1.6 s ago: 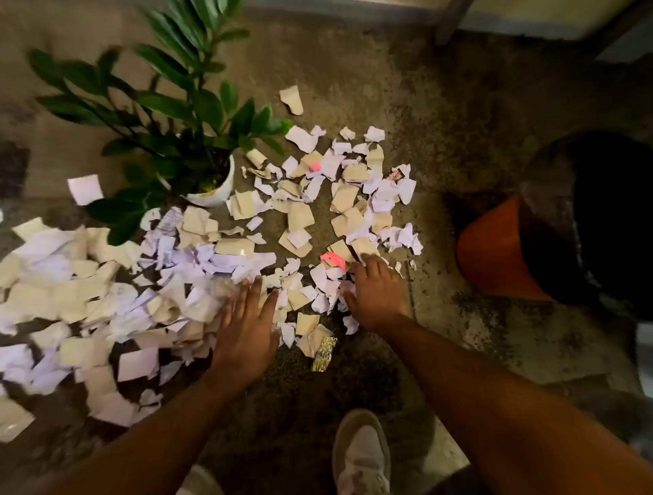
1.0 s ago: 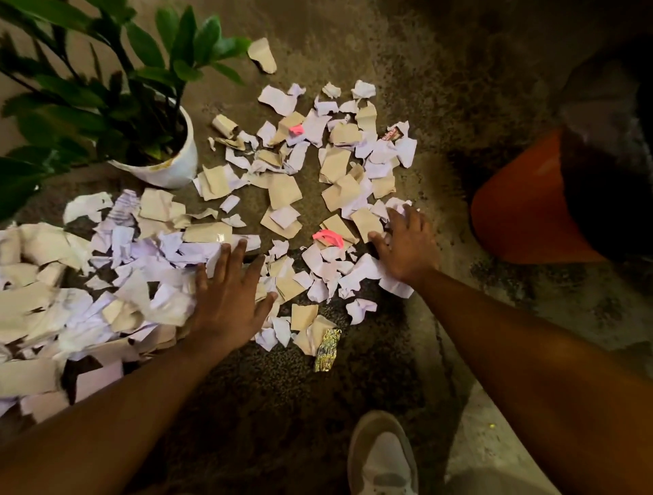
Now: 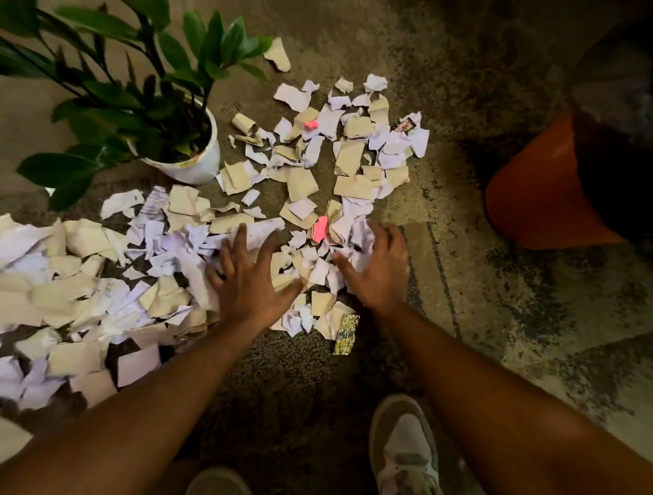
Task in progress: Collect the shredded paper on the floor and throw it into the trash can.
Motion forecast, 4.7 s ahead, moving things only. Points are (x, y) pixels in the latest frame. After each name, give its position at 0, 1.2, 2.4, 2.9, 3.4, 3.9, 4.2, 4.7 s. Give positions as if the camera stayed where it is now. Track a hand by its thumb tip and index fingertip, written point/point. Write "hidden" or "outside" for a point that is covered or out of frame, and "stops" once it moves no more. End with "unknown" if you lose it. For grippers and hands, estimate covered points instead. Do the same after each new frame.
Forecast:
bunch of torn paper scraps: (314, 267) (318, 248) hidden hidden hidden hidden hidden hidden
bunch of torn paper scraps: (329, 171) (329, 171) (329, 171) (329, 171) (329, 171) (329, 171) (329, 186) (330, 188)
left hand: (305, 280)/(276, 230) (302, 262)/(301, 235) outside outside (356, 157)/(367, 156) (292, 230)/(273, 197) (295, 235)/(276, 196) (302, 246)/(277, 195)
right hand: (336, 251)/(370, 222) (348, 256)/(336, 239) outside outside (445, 157)/(439, 153) (370, 172)/(390, 154) (351, 203)/(358, 193) (390, 124)/(407, 114)

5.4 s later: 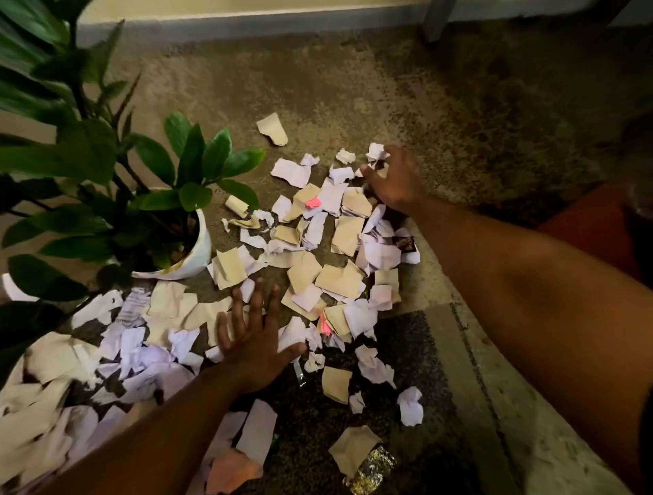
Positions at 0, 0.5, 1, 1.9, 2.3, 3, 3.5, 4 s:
bunch of torn paper scraps: (332, 265) (332, 266) (330, 267) (316, 274) (313, 275) (307, 281) (308, 289) (304, 299)
left hand: (307, 343)/(275, 286) (305, 342)/(274, 286) (305, 342)/(274, 286) (307, 340)/(273, 285) (308, 339)/(273, 285) (305, 342)/(276, 288) (306, 344)/(271, 295) (265, 315)/(213, 286)
right hand: (361, 168)/(382, 158) (366, 175)/(373, 178) (364, 165)/(376, 163) (298, 193)/(306, 193) (270, 189)/(276, 173) (231, 243)/(224, 218) (241, 275)/(231, 246) (257, 292)/(257, 276)

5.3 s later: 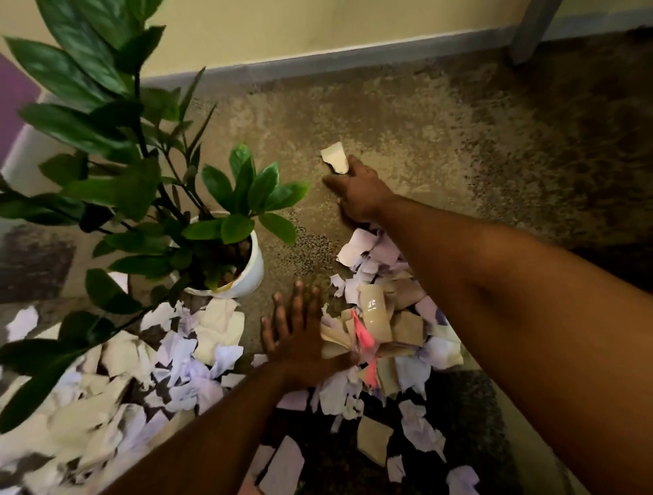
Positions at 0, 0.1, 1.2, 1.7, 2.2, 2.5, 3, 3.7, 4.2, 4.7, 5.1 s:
bunch of torn paper scraps: (377, 316) (377, 316) (359, 343) (366, 352) (376, 384) (382, 391) (372, 394) (370, 395) (352, 405) (361, 401) (374, 390)
left hand: (361, 356)/(314, 286) (361, 355)/(314, 286) (341, 360)/(311, 298) (339, 383)/(310, 325) (396, 471)/(350, 361) outside/(401, 455) (351, 472)/(338, 360) (368, 452)/(364, 401) (338, 444)/(343, 360) (331, 427)/(342, 387) (335, 420)/(338, 401)
right hand: (340, 199)/(325, 179) (341, 198)/(327, 176) (351, 305)/(361, 279) (397, 319)/(415, 293) (404, 392)/(418, 350) (478, 452)/(522, 450) (399, 418)/(447, 384) (379, 448)/(374, 403) (331, 466)/(357, 380) (380, 432)/(374, 402) (402, 429)/(394, 424)

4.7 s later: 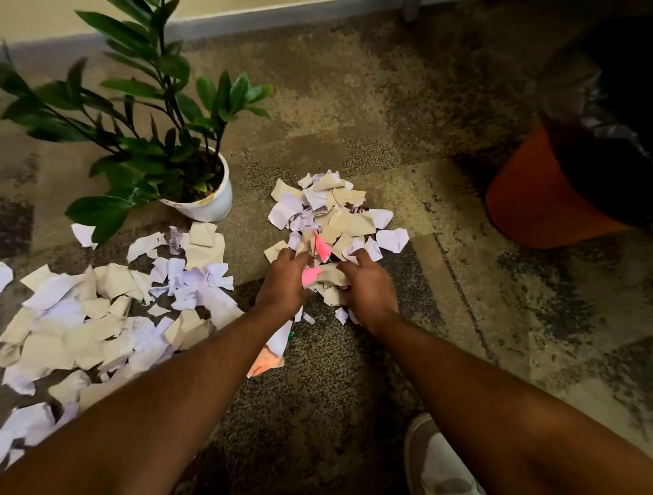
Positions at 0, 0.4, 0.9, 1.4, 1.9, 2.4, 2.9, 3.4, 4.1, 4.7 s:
bunch of torn paper scraps: (326, 270) (335, 249) (431, 139) outside hidden hidden hidden hidden hidden hidden
bunch of torn paper scraps: hidden hidden (354, 240) (354, 240) (354, 240) (354, 240) (354, 240) (329, 246) (336, 258) (364, 252)
left hand: (309, 292)/(311, 263) (311, 274)/(311, 259) (400, 175)/(400, 152) outside outside (560, 65)/(592, 58) (316, 216)/(310, 202) (333, 271)/(318, 224) (335, 294)/(330, 247) (358, 259)/(358, 235)
right hand: (343, 286)/(336, 268) (357, 270)/(351, 268) (441, 147)/(445, 147) outside outside outside (371, 207)/(379, 193) (337, 253)/(346, 226) (348, 284)/(351, 247) (367, 261)/(364, 250)

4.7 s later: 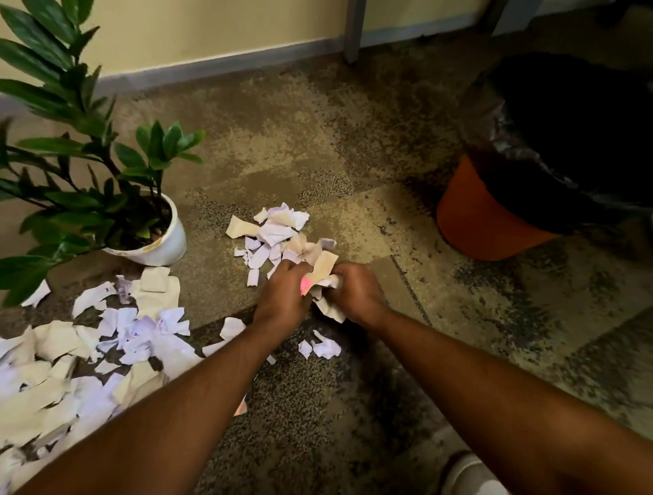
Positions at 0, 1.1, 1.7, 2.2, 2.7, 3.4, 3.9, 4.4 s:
bunch of torn paper scraps: (320, 283) (642, 86) (570, 168) hidden hidden hidden hidden hidden
bunch of torn paper scraps: (276, 237) (276, 237) (276, 237) (276, 237) (276, 237) (279, 252) (280, 261) (303, 281)
left hand: (314, 290)/(313, 266) (604, 100)/(588, 105) (573, 109)/(574, 104) (327, 172)/(336, 172) (275, 308)/(228, 269) (282, 317)/(236, 259) stops
right hand: (324, 291)/(321, 280) (643, 52)/(616, 66) (593, 118)/(571, 108) (382, 159)/(384, 166) (337, 257)/(325, 240) (256, 216)/(260, 215) (237, 246)/(236, 236) (275, 256)/(277, 247)

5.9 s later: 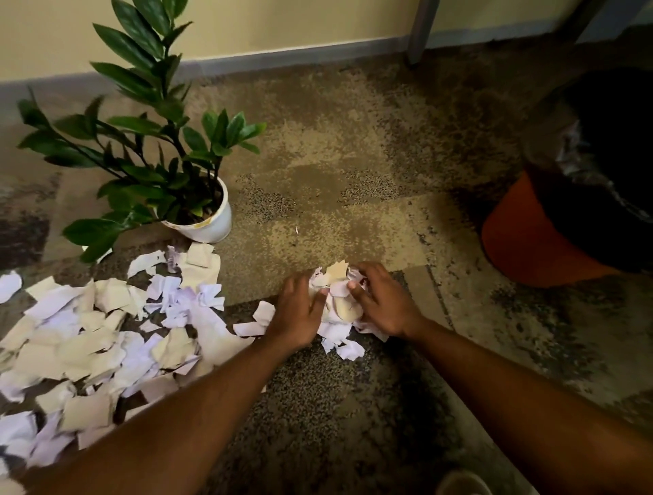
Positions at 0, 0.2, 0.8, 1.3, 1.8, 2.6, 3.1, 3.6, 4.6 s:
bunch of torn paper scraps: (340, 301) (340, 305) (332, 306) (330, 307) (339, 303) outside outside outside hidden
left hand: (324, 288)/(312, 272) (313, 316)/(286, 275) (321, 353)/(311, 268) (327, 340)/(326, 280) (327, 299)/(337, 284) (608, 75)/(628, 54) outside/(649, 142) (616, 107)/(651, 93) (326, 287)/(323, 265)
right hand: (349, 282)/(355, 265) (354, 327)/(367, 269) (345, 347)/(347, 279) (338, 328)/(332, 291) (347, 299)/(341, 289) outside outside outside (345, 269)/(339, 263)

